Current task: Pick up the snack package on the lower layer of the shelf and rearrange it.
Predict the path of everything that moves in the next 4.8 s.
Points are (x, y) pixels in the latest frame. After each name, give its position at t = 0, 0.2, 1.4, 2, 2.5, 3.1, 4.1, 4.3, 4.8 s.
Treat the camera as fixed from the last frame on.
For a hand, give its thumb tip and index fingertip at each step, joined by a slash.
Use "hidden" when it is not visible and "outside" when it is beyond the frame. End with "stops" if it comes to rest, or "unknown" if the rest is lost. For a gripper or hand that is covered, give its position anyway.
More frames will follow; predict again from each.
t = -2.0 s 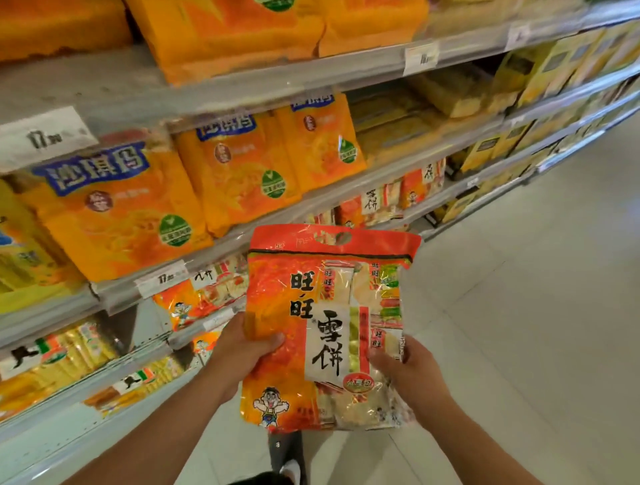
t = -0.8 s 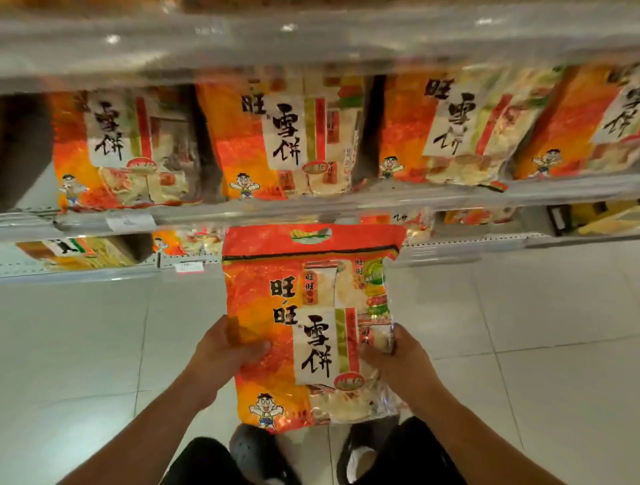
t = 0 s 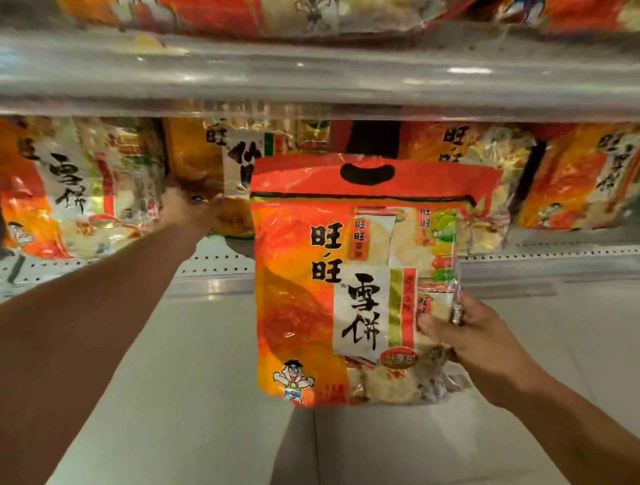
red-orange snow rice cracker bag: (360, 282) (358, 283) (254, 168) (250, 172) (233, 206) stops
yellow-orange senbei rice cracker bag: (240, 165) (240, 180) (144, 371) (168, 367) (176, 394) hidden hidden hidden outside
left hand: (224, 194)/(201, 184) (228, 195)/(194, 182) (92, 445)/(71, 429) (113, 439)/(94, 420) (111, 484)/(97, 454) unknown
right hand: (419, 325)/(414, 297) (421, 325)/(416, 295) (309, 187)/(311, 166) (292, 192)/(303, 186) (241, 315)/(263, 306) unknown

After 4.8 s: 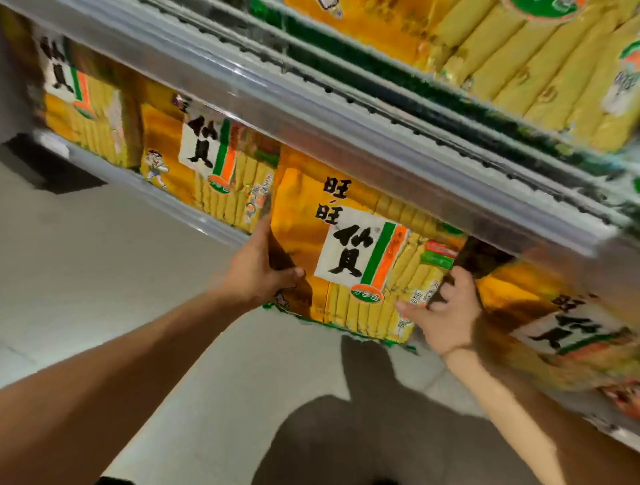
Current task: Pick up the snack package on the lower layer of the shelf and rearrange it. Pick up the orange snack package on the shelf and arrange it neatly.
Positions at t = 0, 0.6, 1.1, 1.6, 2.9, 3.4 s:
yellow-orange senbei rice cracker bag: (360, 250) (381, 228) (373, 233) hidden hidden hidden
left hand: (303, 274)/(287, 218) (328, 232)/(320, 193) (317, 232)/(312, 198) unknown
right hand: (394, 309)/(428, 273) (412, 277)/(445, 261) (407, 287)/(431, 274) unknown

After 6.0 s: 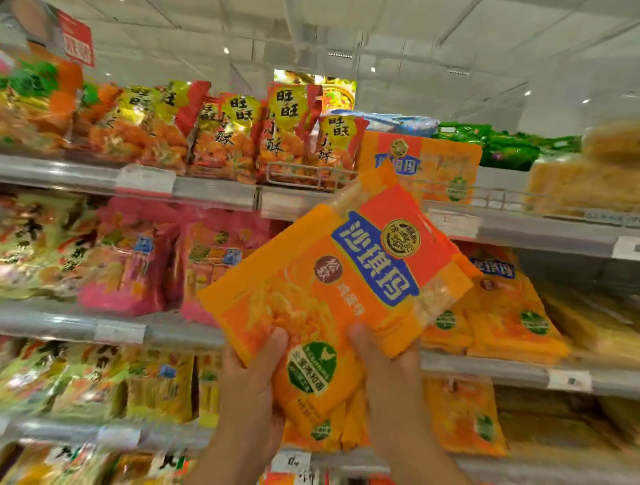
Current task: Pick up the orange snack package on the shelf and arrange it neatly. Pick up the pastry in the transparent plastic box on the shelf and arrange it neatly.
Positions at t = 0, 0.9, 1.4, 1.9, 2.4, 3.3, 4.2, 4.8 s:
orange sachima bag: (340, 295) (319, 298) (324, 286) (331, 292) (327, 288) (291, 279) (291, 279) hidden
orange sachima bag: (445, 325) (445, 325) (445, 325) (445, 325) (445, 325) (423, 287) (392, 287) (392, 287)
orange sachima bag: (505, 305) (505, 305) (505, 305) (505, 305) (505, 305) (504, 299) (501, 297) (492, 293)
left hand: (290, 335)/(267, 310) (299, 287)/(290, 279) (310, 273)/(292, 261) (313, 288)/(284, 257) (319, 301)/(319, 282) (409, 346)/(395, 316) (504, 374)/(512, 333) (639, 353)/(622, 318)
right hand: (346, 331)/(374, 305) (344, 275)/(369, 258) (345, 257)/(347, 249) (344, 271)/(367, 245) (338, 289)/(351, 271) (477, 354)/(477, 323) (556, 374)/(548, 336) outside/(632, 339)

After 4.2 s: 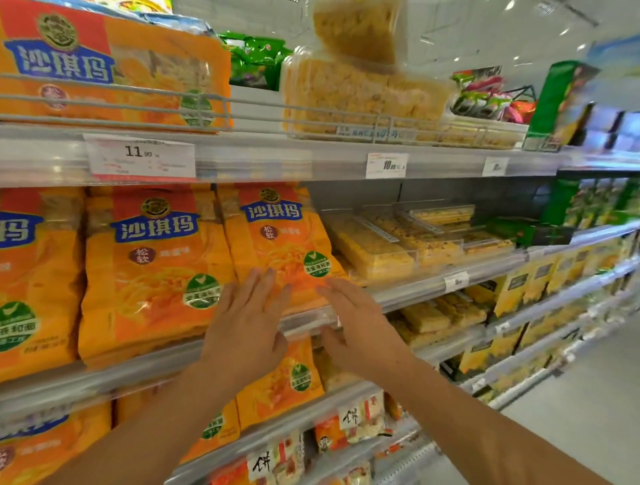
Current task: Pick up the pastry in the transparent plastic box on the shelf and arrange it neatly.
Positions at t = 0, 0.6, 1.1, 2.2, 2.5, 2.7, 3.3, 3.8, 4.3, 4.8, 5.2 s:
clear box of cranberry pastry: (480, 133) (480, 133) (480, 133) (480, 133) (480, 133) (492, 135) (495, 116) (491, 118) (483, 118) (472, 119) (464, 126)
left hand: (280, 338)/(287, 286) (394, 274)/(382, 241) (420, 209)/(414, 182) (471, 49)/outside (499, 133)/(498, 101) (492, 135)/(473, 103) (494, 135)/(460, 134) (495, 134)/(471, 137) (496, 134)/(467, 135) (497, 136)/(467, 135) (491, 138)/(487, 115)
right hand: (321, 324)/(314, 283) (403, 288)/(390, 260) (434, 226)/(420, 196) (468, 83)/(468, 58) (488, 114)/(485, 116) (478, 122)/(474, 118) (488, 132)/(485, 103) (498, 132)/(486, 102) (502, 119)/(495, 102) (501, 113)/(492, 90) (484, 100)/(482, 71)

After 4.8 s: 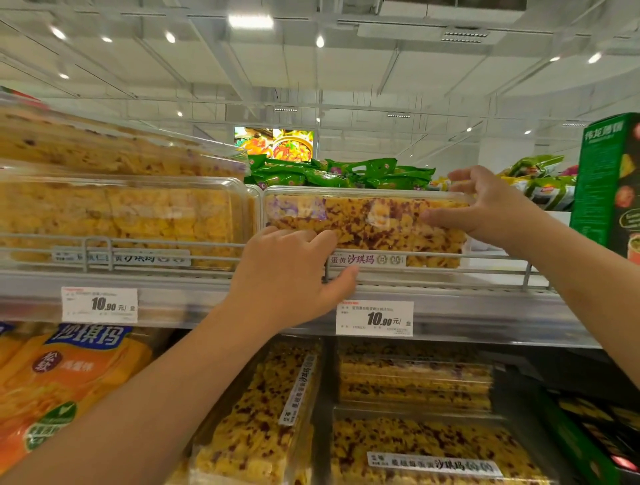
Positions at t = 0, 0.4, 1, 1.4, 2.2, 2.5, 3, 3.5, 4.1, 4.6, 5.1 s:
clear box of cranberry pastry: (110, 143) (110, 143) (106, 149) (106, 152) (323, 146) (440, 164) (412, 197) (392, 229) (382, 230) (377, 231) (374, 233)
left hand: (360, 260)/(327, 256) (309, 268)/(314, 226) outside outside (186, 158)/(182, 99) (345, 188)/(342, 135) (329, 215)/(284, 119) (301, 224)/(284, 170) (306, 227)/(283, 181) (306, 228)/(283, 173) (317, 303)/(304, 279)
right hand: (419, 216)/(441, 179) (333, 201)/(341, 159) (141, 128)/(157, 135) (132, 126)/(156, 138) (377, 138)/(448, 124) (551, 160)/(578, 119) (508, 192)/(536, 161) (494, 224)/(498, 202) (455, 231)/(476, 192) (454, 234)/(488, 180) (487, 310)/(504, 257)

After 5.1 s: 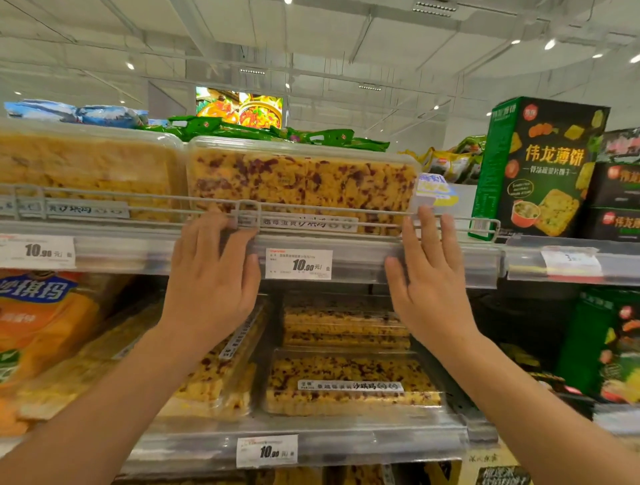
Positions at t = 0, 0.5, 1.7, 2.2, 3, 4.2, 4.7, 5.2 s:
clear box of cranberry pastry: (215, 365) (215, 365) (236, 373) (352, 336) (354, 345) (358, 351) (352, 352) (352, 352)
left hand: (248, 251)/(239, 231) (239, 360)/(242, 322) (170, 442)/(178, 396) (275, 338)/(276, 309) (275, 355)/(274, 301) (293, 375)/(279, 323) (224, 408)/(227, 353) (30, 443)/(78, 429)
right hand: (391, 258)/(410, 215) (349, 329)/(361, 282) (284, 354)/(326, 326) (427, 355)/(427, 344) (422, 378)/(428, 352) (424, 386)/(424, 361) (422, 434)/(438, 404) (183, 432)/(196, 403)

